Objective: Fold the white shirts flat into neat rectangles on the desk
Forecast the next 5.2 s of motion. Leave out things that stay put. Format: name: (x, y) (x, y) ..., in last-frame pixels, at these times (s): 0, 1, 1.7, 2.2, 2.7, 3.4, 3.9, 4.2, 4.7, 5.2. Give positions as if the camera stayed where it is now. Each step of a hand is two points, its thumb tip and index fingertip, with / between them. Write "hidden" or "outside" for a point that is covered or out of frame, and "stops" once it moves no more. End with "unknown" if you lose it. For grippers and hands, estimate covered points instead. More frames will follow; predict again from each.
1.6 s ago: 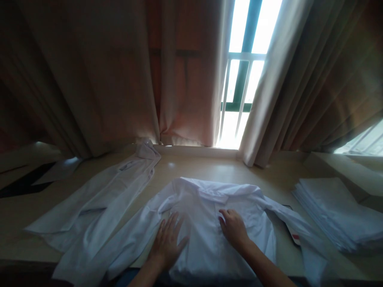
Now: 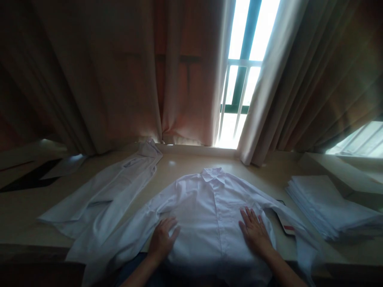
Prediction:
white long-sleeved collared shirt: (215, 217) (214, 217) (213, 216) (212, 215) (212, 211) (211, 210) (209, 210) (211, 208) (208, 212) (209, 228)
left hand: (178, 228)/(179, 222) (211, 236)/(211, 217) (213, 195)/(211, 187) (215, 196)/(211, 187) (214, 193)/(214, 184) (213, 219)/(211, 201) (208, 202)/(208, 188) (213, 214)/(213, 199) (221, 286)/(222, 256) (207, 241)/(206, 223)
right hand: (241, 224)/(242, 211) (222, 214)/(222, 203) (213, 183)/(215, 185) (215, 177)/(213, 173) (212, 177)/(214, 178) (213, 202)/(211, 194) (210, 188)/(210, 180) (211, 187)/(210, 179) (209, 197)/(209, 188) (210, 231)/(209, 215)

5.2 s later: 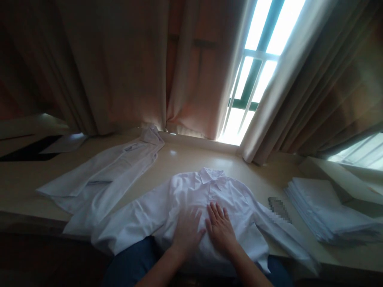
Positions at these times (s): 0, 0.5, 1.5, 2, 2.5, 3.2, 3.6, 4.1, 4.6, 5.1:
left hand: (205, 229)/(204, 212) (210, 214)/(210, 201) (204, 203)/(204, 190) (208, 197)/(211, 192) (203, 171)/(203, 172) (202, 175)/(201, 173) (203, 174)/(203, 175) (199, 173)/(201, 172) (202, 172)/(202, 171) (202, 172)/(202, 171)
right hand: (208, 219)/(208, 205) (218, 209)/(219, 197) (227, 205)/(230, 195) (216, 200)/(214, 196) (223, 171)/(224, 171) (225, 177)/(224, 177) (219, 175)/(220, 177) (228, 175)/(226, 175) (224, 176)/(225, 174) (210, 173)/(210, 176)

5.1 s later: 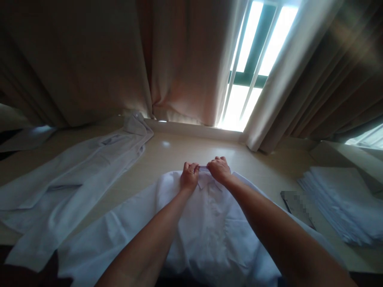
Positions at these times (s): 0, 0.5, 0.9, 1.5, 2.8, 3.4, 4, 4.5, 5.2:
white long-sleeved collared shirt: (208, 223) (212, 221) (212, 221) (210, 219) (209, 221) (210, 220) (204, 221) (203, 225) (200, 231)
left hand: (198, 166)/(199, 165) (195, 165)/(197, 161) (197, 169)/(197, 167) (196, 167)/(196, 164) (208, 192)/(207, 182) (207, 193)/(206, 184) (202, 193)/(205, 184) (125, 208)/(122, 199) (66, 189)/(62, 190)
right hand: (209, 167)/(209, 170) (234, 164)/(231, 162) (237, 181)/(235, 175) (239, 180)/(240, 175) (230, 188)/(226, 186) (228, 190)/(223, 187) (204, 183)/(199, 180) (197, 189)/(197, 187) (196, 190)/(196, 186)

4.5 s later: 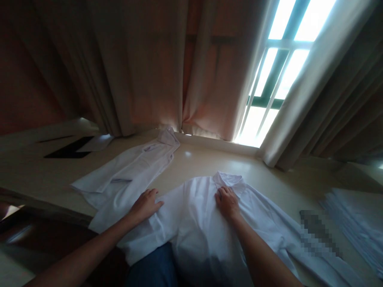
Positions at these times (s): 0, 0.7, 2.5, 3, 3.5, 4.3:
white long-sleeved collared shirt: (223, 226) (221, 229) (219, 225) (218, 220) (214, 222) (232, 235)
left hand: (163, 201)/(160, 194) (135, 180)/(130, 180) unknown
right hand: (218, 194)/(218, 193) (217, 195)/(217, 191) (207, 184)/(211, 175) (211, 182)/(215, 174) (196, 185)/(198, 176) (203, 212)/(199, 211)

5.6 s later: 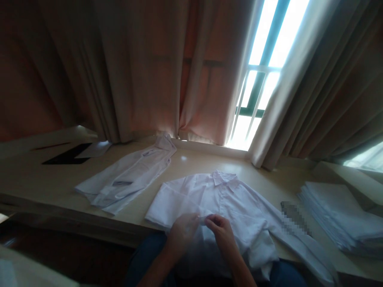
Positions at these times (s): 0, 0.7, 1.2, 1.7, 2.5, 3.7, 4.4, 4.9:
left hand: (198, 221)/(200, 216) (194, 228)/(197, 229) (191, 230)/(194, 229) (194, 233)/(194, 229) (192, 230)/(193, 230) (190, 227)/(191, 230) stops
right hand: (207, 220)/(205, 224) (208, 224)/(205, 227) (201, 229)/(200, 237) (204, 226)/(201, 229) (199, 227)/(198, 232) (206, 218)/(204, 222) stops

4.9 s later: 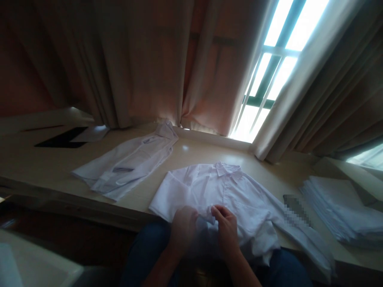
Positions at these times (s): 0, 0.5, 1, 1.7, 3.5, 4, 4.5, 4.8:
white long-sleeved collared shirt: (223, 206) (222, 207) (222, 209) (223, 208) (228, 206) (231, 211) (225, 210) (224, 208)
left hand: (194, 214)/(196, 218) (197, 217)/(198, 215) (185, 217)/(189, 210) (183, 217)/(188, 211) (237, 139)/(235, 139) (236, 211)/(236, 200) (179, 195)/(179, 185) (177, 187)/(177, 185)
right hand: (212, 209)/(209, 212) (212, 207)/(211, 216) (215, 205)/(215, 201) (209, 213)/(208, 211) unknown

